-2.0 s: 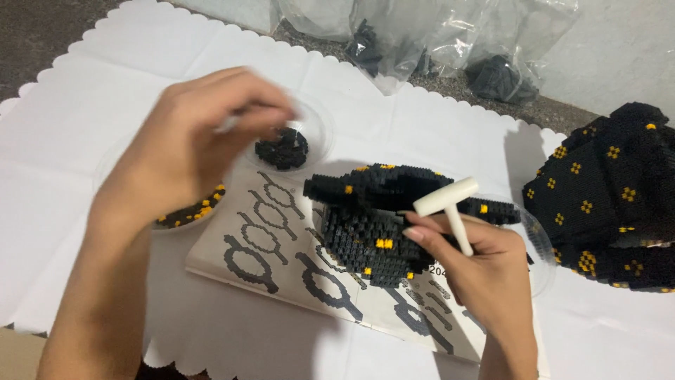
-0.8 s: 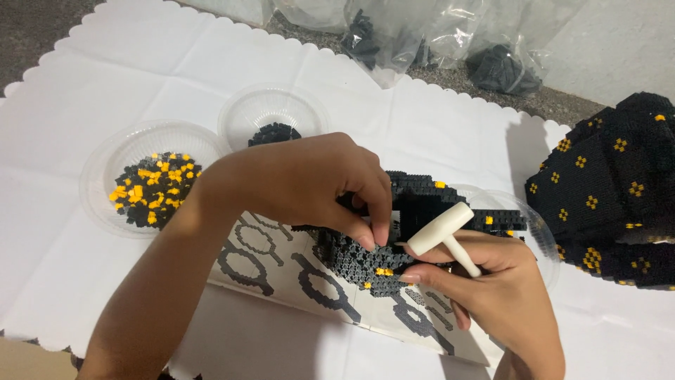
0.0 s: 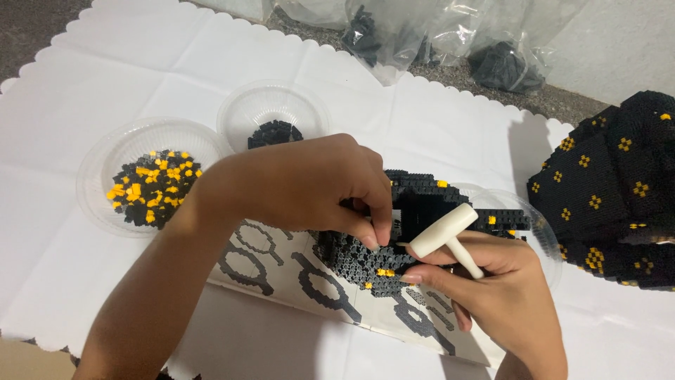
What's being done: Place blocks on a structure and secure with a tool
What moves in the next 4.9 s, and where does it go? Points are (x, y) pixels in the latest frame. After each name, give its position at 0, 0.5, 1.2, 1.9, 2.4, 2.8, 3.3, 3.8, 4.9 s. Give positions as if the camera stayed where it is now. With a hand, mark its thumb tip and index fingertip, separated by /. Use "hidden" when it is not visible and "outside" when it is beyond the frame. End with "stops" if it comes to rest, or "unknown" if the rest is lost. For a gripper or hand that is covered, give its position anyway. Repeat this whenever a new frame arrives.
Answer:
small white plastic mallet: (450, 241) (453, 234) (451, 179) (411, 165) (408, 175) (394, 187) (429, 155) (399, 184) (403, 169)
hollow black and yellow block structure: (390, 232) (390, 230) (391, 216) (384, 217) (386, 217) (388, 217) (389, 219) (384, 218) (382, 218)
left hand: (375, 245)/(378, 249) (376, 243)/(376, 247) (382, 207)/(375, 184) (383, 210)/(375, 188) (384, 210)/(373, 189) (383, 213)/(373, 187) (385, 213)/(376, 187) (282, 125)/(296, 126) (311, 179)/(315, 160)
right hand: (411, 274)/(413, 267) (411, 265)/(412, 265) (437, 208)/(424, 189) (427, 195)/(427, 160) (431, 205)/(423, 175) (423, 214)/(404, 178) (443, 183)/(443, 155) (424, 211)/(410, 177) (403, 188)/(404, 169)

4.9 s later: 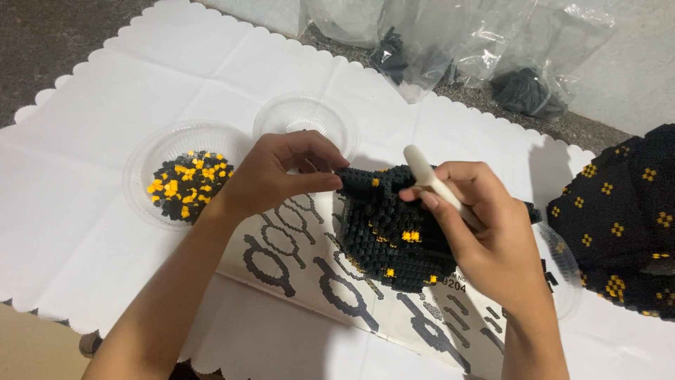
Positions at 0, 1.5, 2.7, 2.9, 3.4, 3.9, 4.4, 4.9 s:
small white plastic mallet: (430, 180) (422, 183) (414, 179) (416, 183) (414, 187) (416, 199) (429, 210) (471, 226)
hollow black and yellow block structure: (406, 227) (409, 227) (408, 226) (408, 228) (409, 225) (408, 226) (401, 244) (405, 253)
clear bowl of black blocks: (305, 129) (305, 129) (308, 139) (311, 143) (320, 144) (327, 125) stops
tiny black block: hidden hidden hidden hidden hidden (305, 122) (363, 171) (398, 237)
left hand: (339, 184)/(344, 167) (339, 186)/(344, 168) (304, 167)/(311, 175) (312, 177)/(316, 177) (307, 190)/(320, 183) (307, 129)/(312, 117) (363, 187)/(368, 166) (393, 247)/(406, 243)
right hand: (430, 199)/(432, 181) (449, 212)/(440, 180) (433, 201)/(429, 181) (427, 206)/(428, 187) (427, 209)/(418, 203) (427, 219)/(404, 192) (428, 235)/(411, 229) (421, 251)/(456, 243)

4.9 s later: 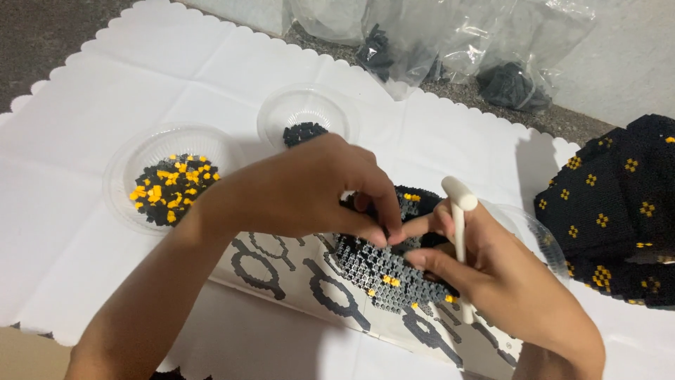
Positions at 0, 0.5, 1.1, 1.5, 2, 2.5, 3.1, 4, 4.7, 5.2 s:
tiny black block: (387, 236) (387, 239) (383, 253) (384, 254) (385, 253) (383, 252) (383, 252) (383, 251) (383, 250) (389, 239)
left hand: (382, 246)/(395, 242) (380, 238)/(382, 243) (382, 233)/(346, 238) (376, 230)/(350, 241) (373, 233)/(351, 243) (374, 238)/(352, 244) (376, 234)/(349, 241) (374, 234)/(350, 243) (381, 232)/(351, 239) (380, 229)/(367, 231)
right hand: (411, 249)/(445, 239) (411, 260)/(452, 246) (408, 267)/(453, 256) (402, 265)/(455, 254) (403, 265)/(453, 254) (402, 265)/(450, 255) (401, 266)/(449, 256) (400, 265)/(448, 254) (402, 263)/(449, 253) (408, 255)/(450, 244)

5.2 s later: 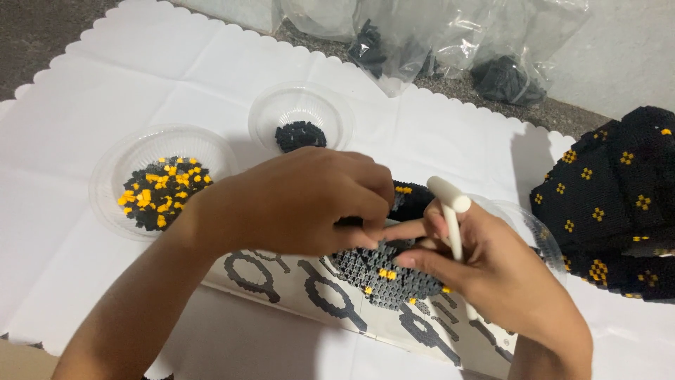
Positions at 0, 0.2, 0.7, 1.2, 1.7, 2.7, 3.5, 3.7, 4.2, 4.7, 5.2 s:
small white plastic mallet: (451, 216) (458, 200) (459, 190) (542, 177) (445, 179) (405, 182) (409, 178) (397, 189) (398, 191) (396, 193) (406, 189)
hollow black and yellow block structure: (391, 247) (391, 239) (394, 231) stops
tiny black block: (381, 243) (383, 223) (382, 207) hidden hidden hidden hidden hidden hidden hidden hidden
left hand: (371, 233)/(358, 236) (375, 216)/(366, 218) (373, 196)/(370, 202) (372, 206)/(381, 200) (372, 207)/(387, 189) (379, 191)/(382, 185) (367, 192)/(383, 187) stops
right hand: (402, 258)/(444, 246) (405, 237)/(451, 234) (409, 210)/(451, 219) (507, 186)/(521, 180) (461, 211)/(446, 178) (452, 206)/(436, 202) (460, 200)/(443, 196) (446, 207)/(429, 207) (446, 215)/(430, 208) (450, 214)/(428, 205) (459, 212)/(443, 211)

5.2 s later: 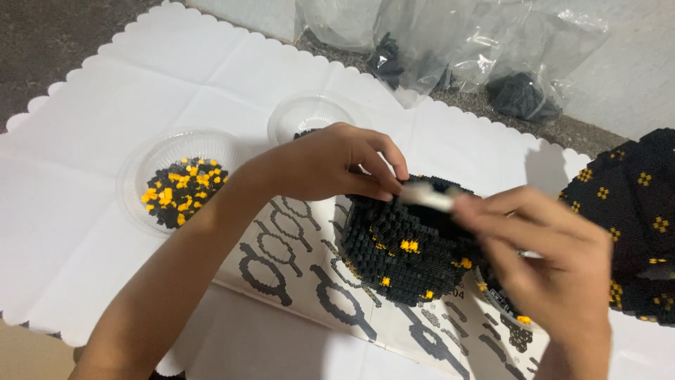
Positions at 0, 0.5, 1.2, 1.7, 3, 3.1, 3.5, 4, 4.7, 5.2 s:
small white plastic mallet: (425, 196) (434, 190) (426, 205) (415, 224) (484, 147) (478, 148) (459, 156) (459, 155) (458, 155) (564, 125)
left hand: (386, 199)/(401, 196) (387, 199)/(402, 196) (387, 195)/(402, 195) (388, 210)/(401, 204) (381, 207)/(405, 202) (382, 206)/(405, 202) (381, 206)/(403, 200) (381, 206)/(401, 201) (392, 212)/(406, 215) (387, 240)/(429, 181)
right hand: (476, 221)/(461, 219) (484, 211)/(471, 204) (476, 235)/(456, 242) (471, 239)/(443, 220) (479, 174)/(468, 182) (476, 176)/(464, 182) (462, 177)/(452, 191) (463, 176)/(450, 177) (462, 177)/(451, 180) (542, 158)/(525, 174)

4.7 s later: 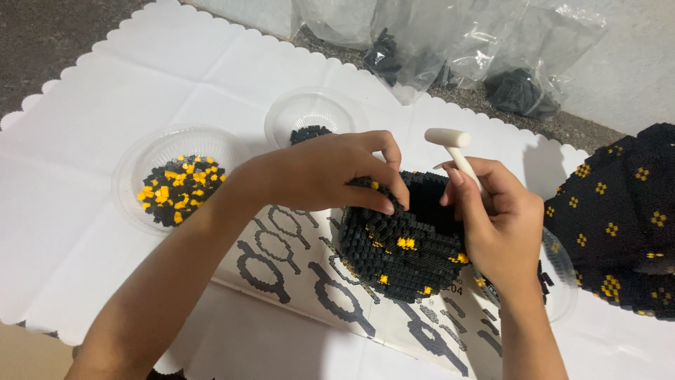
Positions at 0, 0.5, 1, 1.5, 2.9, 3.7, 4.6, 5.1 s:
small white plastic mallet: (455, 151) (560, 119) (526, 167) (529, 167) (461, 182) (466, 182) stops
left hand: (389, 209)/(403, 211) (384, 236)/(426, 177) (379, 238)/(393, 173) (375, 231)/(396, 182) (374, 193)/(401, 193) (369, 192)/(404, 188) (368, 174)/(360, 174) (368, 174)/(361, 177)
right hand: (458, 172)/(447, 175) (538, 153)/(522, 169) (497, 243)/(535, 217) (499, 236)/(539, 213) (441, 232)/(486, 232) (440, 235)/(434, 220) stops

